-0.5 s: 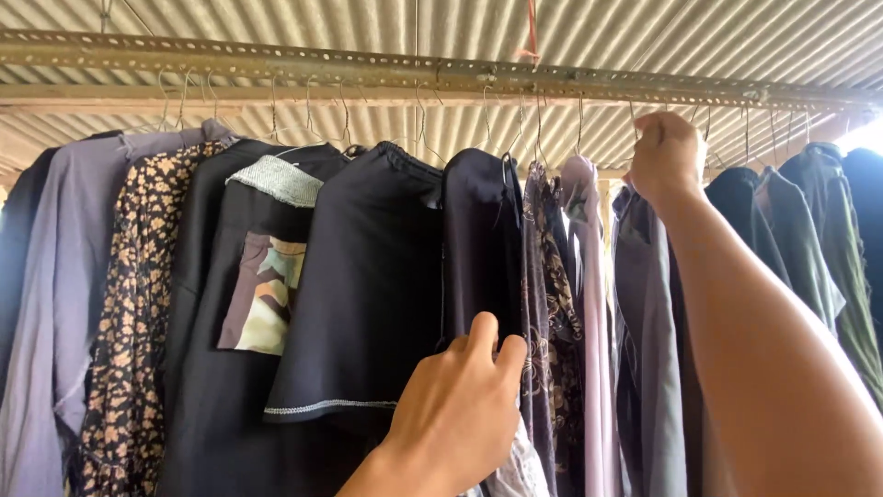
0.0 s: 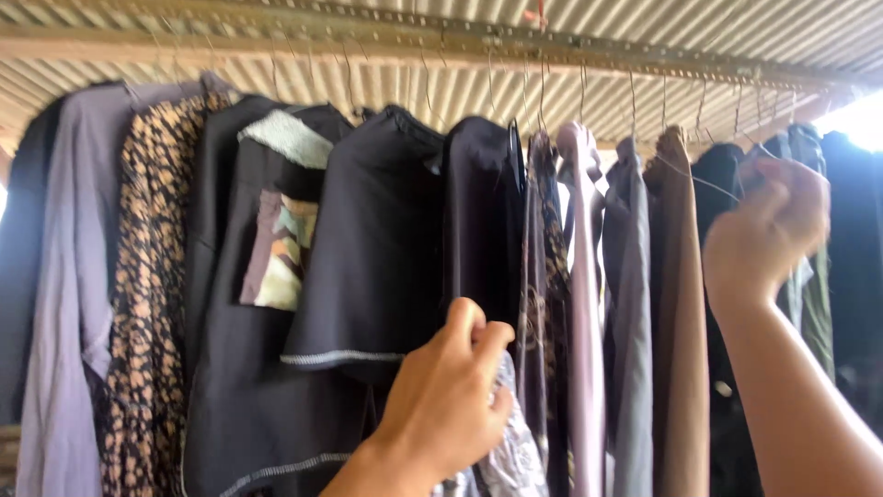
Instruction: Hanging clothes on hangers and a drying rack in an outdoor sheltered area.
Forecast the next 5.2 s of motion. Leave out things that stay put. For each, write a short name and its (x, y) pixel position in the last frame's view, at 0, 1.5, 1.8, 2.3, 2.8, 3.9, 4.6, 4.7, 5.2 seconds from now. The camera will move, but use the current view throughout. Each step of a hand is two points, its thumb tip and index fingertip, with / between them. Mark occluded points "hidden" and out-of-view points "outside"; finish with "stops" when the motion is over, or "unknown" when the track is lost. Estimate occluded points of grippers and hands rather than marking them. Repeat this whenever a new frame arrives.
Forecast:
lilac patterned garment: (508, 449) outside hidden hidden hidden hidden hidden hidden outside
thin wire hanger: (706, 182) outside outside outside hidden outside outside outside outside
left hand: (501, 389)/(497, 345) outside outside outside outside outside outside outside outside
right hand: (778, 183)/(755, 174) outside unknown

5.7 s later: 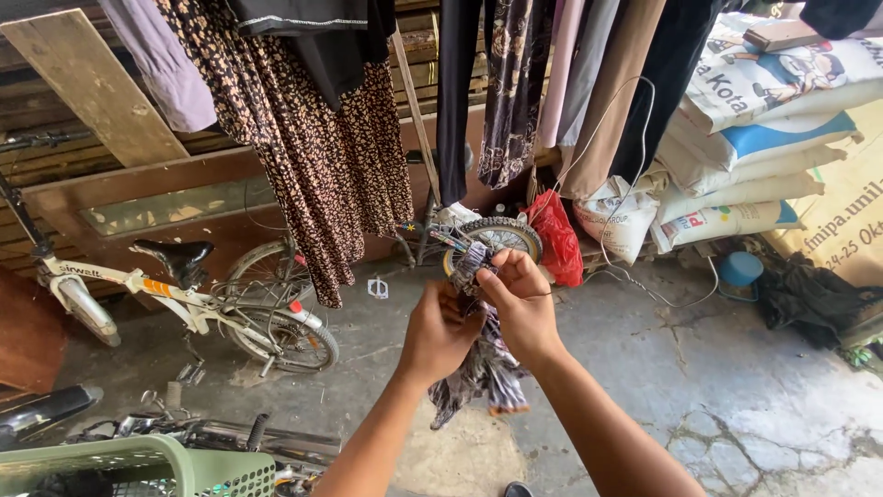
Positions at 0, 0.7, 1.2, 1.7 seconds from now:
lilac patterned garment: (479, 352) (468, 340) (439, 338) (371, 319)
thin wire hanger: (624, 214) (672, 187) (558, 231) (469, 265)
left hand: (479, 314)/(460, 300) (424, 320)/(425, 298) (383, 245)/(387, 241) (410, 247)/(415, 217)
right hand: (484, 272)/(494, 264) (530, 250)/(544, 238) (522, 317)/(519, 307) (491, 327)/(499, 339)

